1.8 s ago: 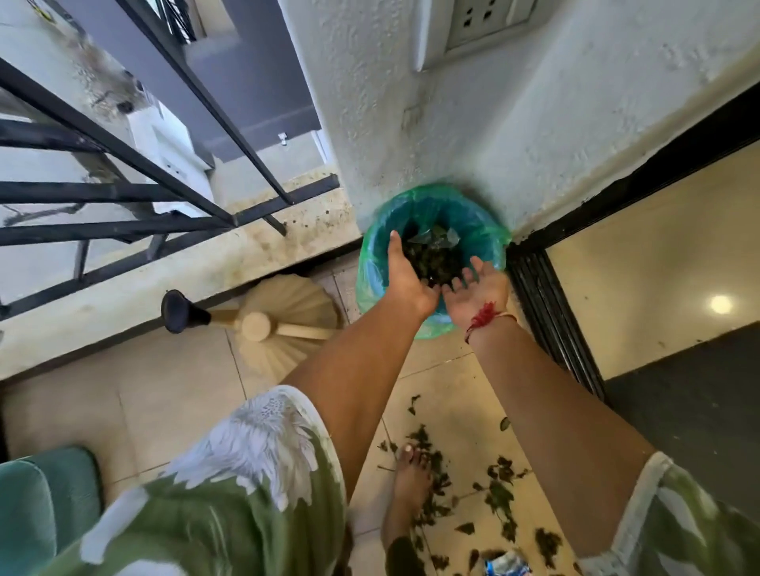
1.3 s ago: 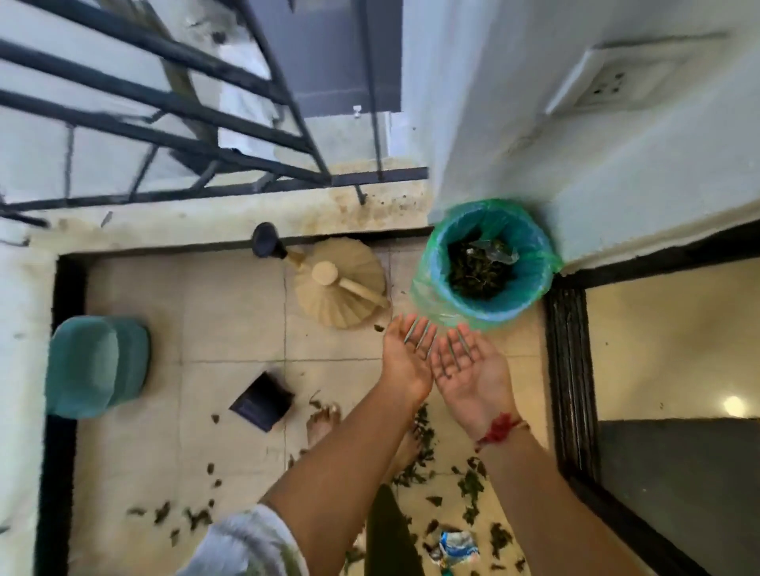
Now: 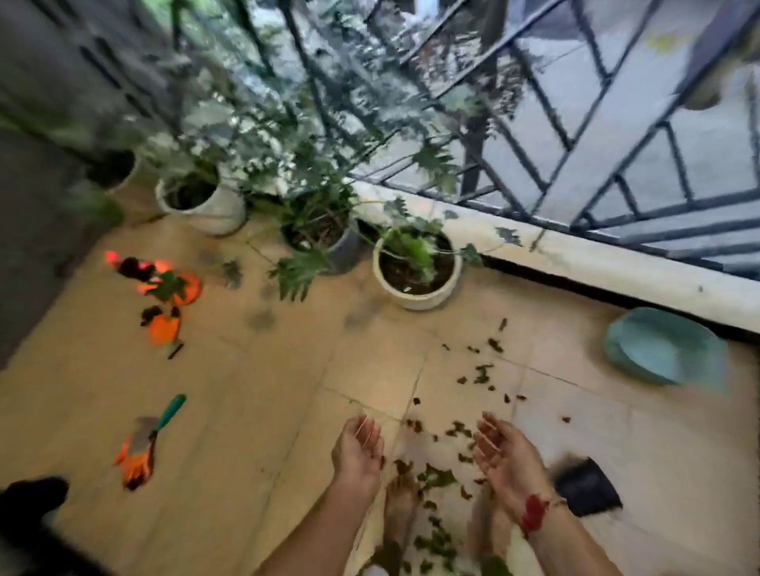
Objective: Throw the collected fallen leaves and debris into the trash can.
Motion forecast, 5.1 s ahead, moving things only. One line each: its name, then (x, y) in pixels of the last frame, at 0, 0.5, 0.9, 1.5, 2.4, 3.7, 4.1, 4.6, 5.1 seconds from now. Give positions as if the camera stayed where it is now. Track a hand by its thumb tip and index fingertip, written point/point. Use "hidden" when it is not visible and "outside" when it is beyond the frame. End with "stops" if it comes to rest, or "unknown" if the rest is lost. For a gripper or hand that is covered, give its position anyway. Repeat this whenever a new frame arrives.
bunch of fallen green leaves: (457, 416) (457, 416) (457, 416) (457, 416) (457, 417) (459, 431) (458, 431) (448, 432) (420, 442)
left hand: (364, 420)/(372, 419) (396, 417)/(400, 414) (419, 410)/(425, 409) (424, 382)/(428, 384) (398, 398)/(395, 389) (406, 426)/(391, 413) (405, 408)/(388, 393) (417, 424)/(415, 416) (392, 479)/(367, 467)
right hand: (493, 422)/(479, 416) (495, 380)/(484, 380) (519, 374)/(511, 375) (504, 340)/(510, 334) (447, 398)/(437, 380) (549, 395)/(570, 394) (464, 403)/(464, 382) (463, 385)/(468, 366) (447, 451)/(450, 420)

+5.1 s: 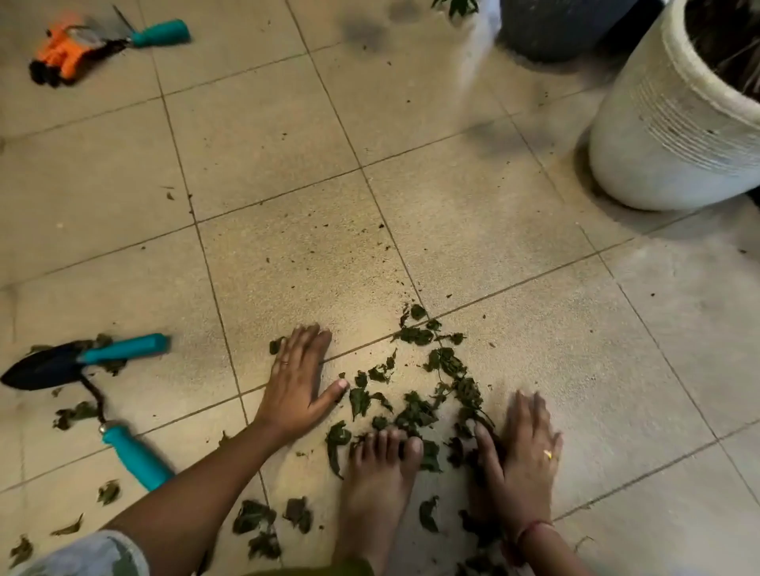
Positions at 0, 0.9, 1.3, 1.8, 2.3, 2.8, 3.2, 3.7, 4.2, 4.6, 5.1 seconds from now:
bunch of fallen green leaves: (433, 374) (397, 358) (381, 400) (391, 382) (372, 358) (379, 361) (356, 355) (357, 358) (382, 356) (389, 345) (390, 350)
left hand: (344, 375)/(324, 327) (327, 352)/(313, 304) (329, 467)/(324, 374) (358, 435)/(344, 340) (359, 409)/(324, 327) (384, 400)/(345, 318) (360, 392)/(330, 308) (366, 421)/(323, 328) (376, 408)/(377, 302) (400, 380)/(386, 304) (397, 347)/(391, 307)
right hand: (478, 428)/(517, 389) (396, 283)/(410, 252) (364, 382)/(356, 350) (410, 434)/(409, 369) (410, 336)/(444, 278) (381, 410)/(401, 332) (351, 398)/(365, 320) (353, 354)/(370, 301) (391, 392)/(417, 330) (370, 335)/(390, 308) (395, 328)/(396, 313)

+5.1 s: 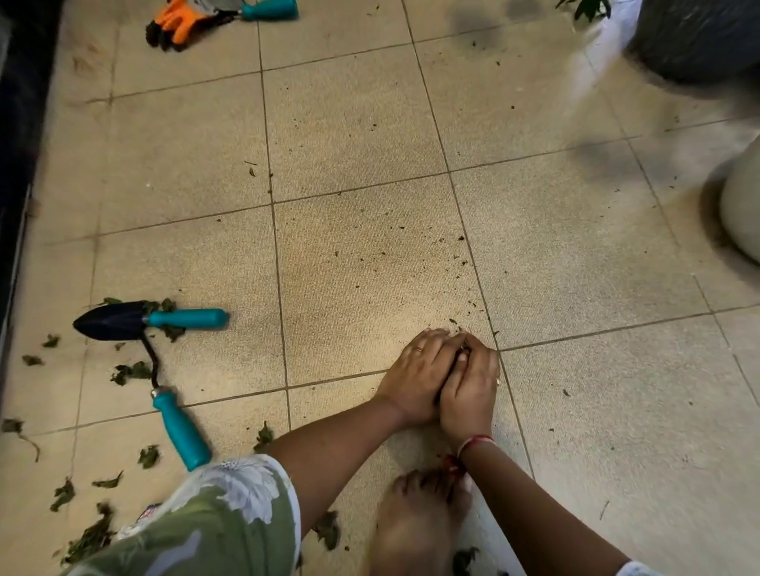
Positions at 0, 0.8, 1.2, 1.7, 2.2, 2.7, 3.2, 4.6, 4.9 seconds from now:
bunch of fallen green leaves: (449, 374) (457, 382) (457, 388) (462, 392) (460, 362) (422, 380) (404, 379) (356, 355) (348, 367)
left hand: (461, 375)/(459, 328) (474, 399)/(461, 347) (481, 414)/(482, 340) (467, 385)/(473, 377) (486, 338)/(468, 350) (426, 322)/(457, 365) (413, 336)/(411, 355) (361, 318)/(356, 333) (355, 330)/(350, 345)
right hand: (462, 354)/(464, 336) (477, 392)/(470, 363) (479, 359)/(467, 365) (521, 401)/(508, 388) (477, 416)/(467, 414) (427, 358)/(430, 357) (426, 406)/(413, 376) (394, 445)/(374, 391) (429, 443)/(407, 434)

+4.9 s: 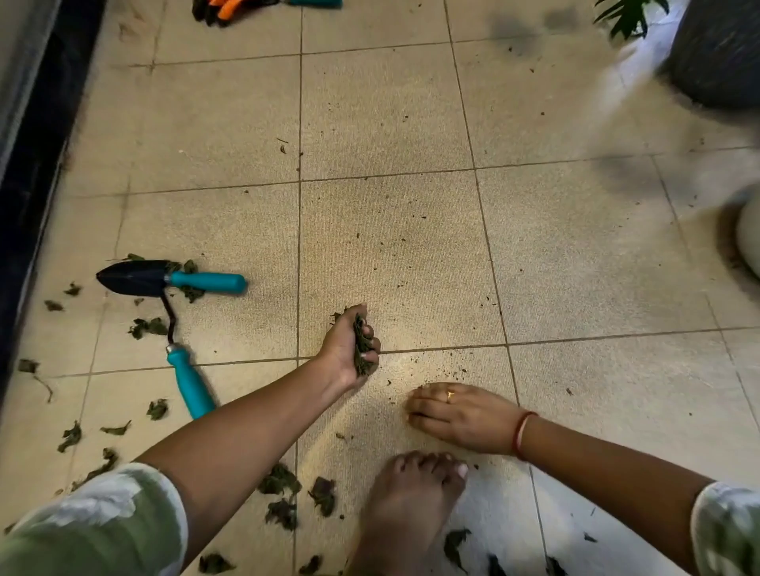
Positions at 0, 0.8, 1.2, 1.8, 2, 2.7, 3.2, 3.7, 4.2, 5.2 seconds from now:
bunch of fallen green leaves: (360, 344) (412, 359) (430, 328) (467, 363) (589, 396) hidden hidden hidden (25, 502) (28, 310)
thin weeder with teal handle: (178, 355) (178, 355) (178, 355) (178, 355) (178, 355) (178, 355) (178, 355) (178, 355) (178, 355) (168, 268)
left hand: (370, 310)/(365, 322) (405, 343)/(415, 354) (418, 420)/(427, 414) (492, 277)/(520, 305) (539, 248)/(688, 289) unknown
right hand: (431, 426)/(410, 416) (442, 335)/(435, 326) (443, 306)/(428, 300) (497, 412)/(486, 314) unknown

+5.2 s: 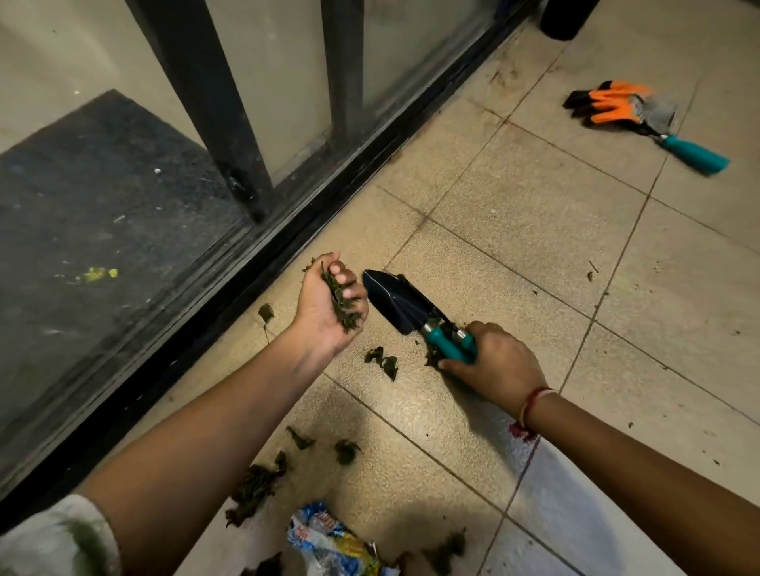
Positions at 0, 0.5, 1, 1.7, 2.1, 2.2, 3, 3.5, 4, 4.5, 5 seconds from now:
bunch of fallen green leaves: (340, 299) (315, 312) (332, 314) (330, 326) (279, 343) (262, 346) (162, 420) (111, 472) (52, 503) (92, 475) (188, 436)
black trowel with teal handle: (422, 323) (503, 244) stops
thin weeder with teal handle: (442, 325) (517, 267) (515, 281) stops
small pile of green leaf scraps: (382, 361) (382, 361) (382, 361) (406, 343) (365, 363) (366, 370) (330, 442) (280, 445) (280, 445) (294, 436) (316, 440)
left hand: (345, 257)/(335, 271) (322, 269)/(312, 284) (344, 276)/(325, 287) (337, 285)/(327, 302) (278, 298)/(266, 317) (262, 300)/(250, 320) (156, 374)/(143, 401) (112, 415)/(89, 449) (64, 427)/(25, 477) (108, 406)/(80, 444) (200, 383)/(177, 410)
right hand: (442, 356)/(464, 337) (521, 274)/(537, 263) (590, 250)/(585, 249) (427, 390)/(420, 341) (363, 391)/(364, 326) (374, 325)/(392, 271) (236, 436)/(228, 395) (187, 526)/(199, 501) outside/(106, 549) (176, 493)/(165, 467) (336, 473)/(344, 363)

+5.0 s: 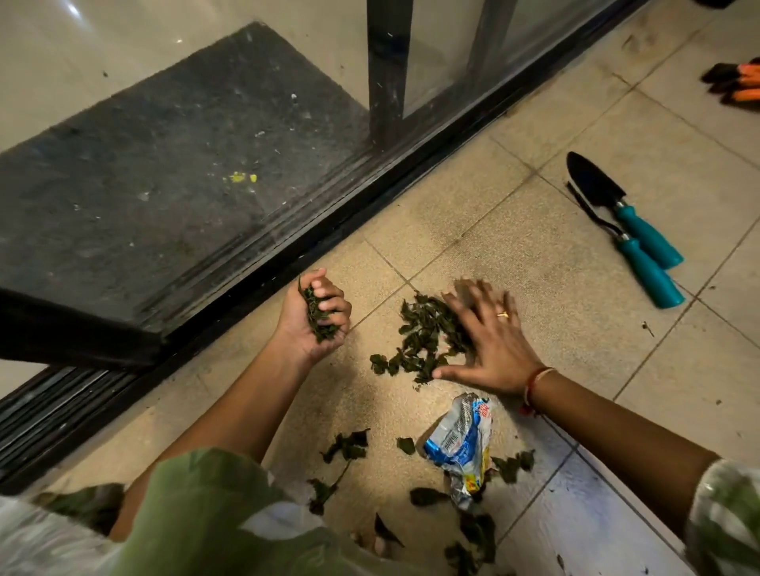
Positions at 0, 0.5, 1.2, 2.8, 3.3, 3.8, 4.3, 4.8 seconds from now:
bunch of fallen green leaves: (316, 314) (306, 321) (345, 330) (364, 352) (359, 348) (354, 327) (327, 320) (278, 321)
crumpled blue and silver wrapper: (461, 445) (461, 445) (430, 430) (355, 317) (351, 318) (324, 310) (292, 305) (239, 308)
small pile of green leaf scraps: (425, 336) (362, 346) (424, 459) hidden hidden (359, 333) (331, 327) (278, 328)
left hand: (329, 274)/(314, 288) (316, 280)/(302, 295) (359, 293)/(346, 307) unknown
right hand: (435, 370)/(446, 286) (347, 381)/(348, 329) (436, 476)/(426, 463) (370, 287)/(367, 290) (371, 294)/(380, 248) (448, 291)/(465, 259) (367, 484)/(389, 409) (349, 345)/(345, 332)

